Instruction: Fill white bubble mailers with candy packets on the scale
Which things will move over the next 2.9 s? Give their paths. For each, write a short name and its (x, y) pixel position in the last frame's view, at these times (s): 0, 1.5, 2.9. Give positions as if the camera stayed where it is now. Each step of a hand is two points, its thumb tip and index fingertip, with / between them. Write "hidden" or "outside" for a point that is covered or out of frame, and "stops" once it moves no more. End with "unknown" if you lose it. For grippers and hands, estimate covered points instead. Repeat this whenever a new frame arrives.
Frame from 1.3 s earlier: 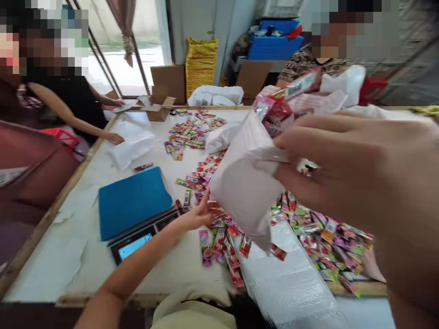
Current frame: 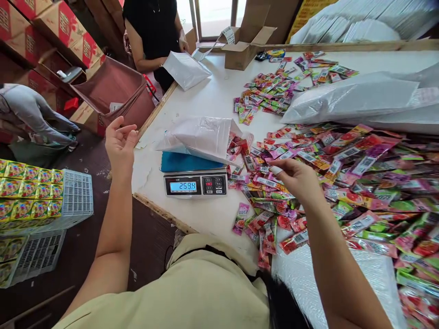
white bubble mailer: (199, 139) (189, 132) (201, 140)
handful of candy packets: hidden (208, 140) (289, 189)
left hand: (137, 130)/(123, 120) (192, 149)/(194, 150) (179, 150)/(173, 137)
right hand: (269, 168)/(268, 165) (212, 149)/(209, 146) (303, 199)/(304, 185)

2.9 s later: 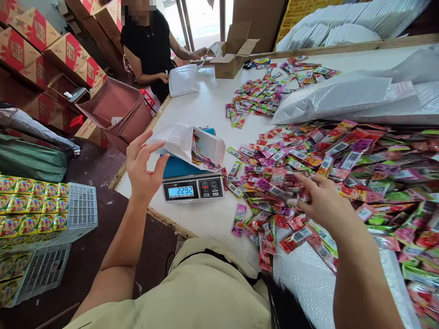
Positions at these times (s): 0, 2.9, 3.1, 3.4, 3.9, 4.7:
white bubble mailer: (187, 146) (182, 103) stops
white bubble mailer: hidden hidden (207, 137) (198, 141) (198, 141) (190, 150)

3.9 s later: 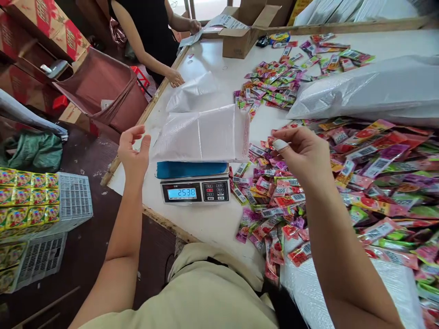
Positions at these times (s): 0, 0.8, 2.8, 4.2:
white bubble mailer: (202, 135) (192, 146) (199, 146) (199, 146)
left hand: (147, 134)/(142, 128) (164, 155)/(163, 148) (165, 177)/(161, 168) (171, 174)/(170, 166)
right hand: (272, 142)/(272, 138) (217, 162)/(208, 143) (330, 197)/(346, 196) (356, 233)/(357, 229)

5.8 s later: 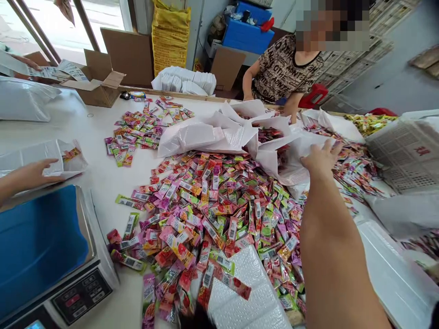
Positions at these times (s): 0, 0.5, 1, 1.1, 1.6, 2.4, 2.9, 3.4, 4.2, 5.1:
white bubble mailer: (41, 163) (5, 184) stops
white bubble mailer: (305, 151) outside (142, 267) (69, 262) (24, 249) (24, 249) (24, 249) (27, 251) (34, 243) (34, 243)
left hand: (75, 171)/(60, 167) (122, 252)/(135, 216) outside/(115, 299) outside/(29, 302) outside unknown

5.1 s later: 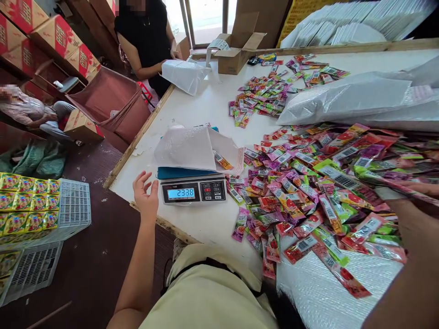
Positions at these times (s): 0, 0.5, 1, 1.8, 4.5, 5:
white bubble mailer: hidden hidden hidden hidden (254, 126) (183, 144)
left hand: (156, 181)/(151, 174) (154, 179)/(151, 174) (152, 181)/(151, 178) (157, 178)/(157, 174) (188, 157)/(201, 146) (160, 127)/(156, 125)

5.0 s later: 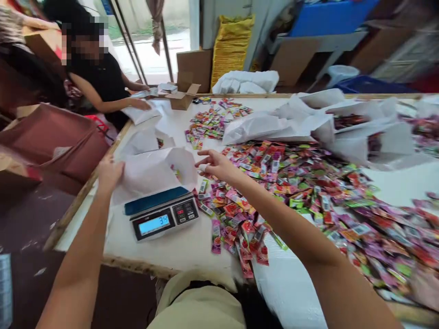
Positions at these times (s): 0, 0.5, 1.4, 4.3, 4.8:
bunch of filled white mailers: (316, 126) (316, 126) (310, 121) (266, 157) (260, 159)
left hand: (126, 161)/(122, 159) (277, 127)/(268, 95) (299, 123)/(299, 120) (279, 165)/(279, 161) (225, 236)/(231, 225)
right hand: (203, 170)/(200, 156) (380, 142)/outside (346, 115)/(347, 116) (275, 132)/(276, 135) (225, 169)/(215, 164)

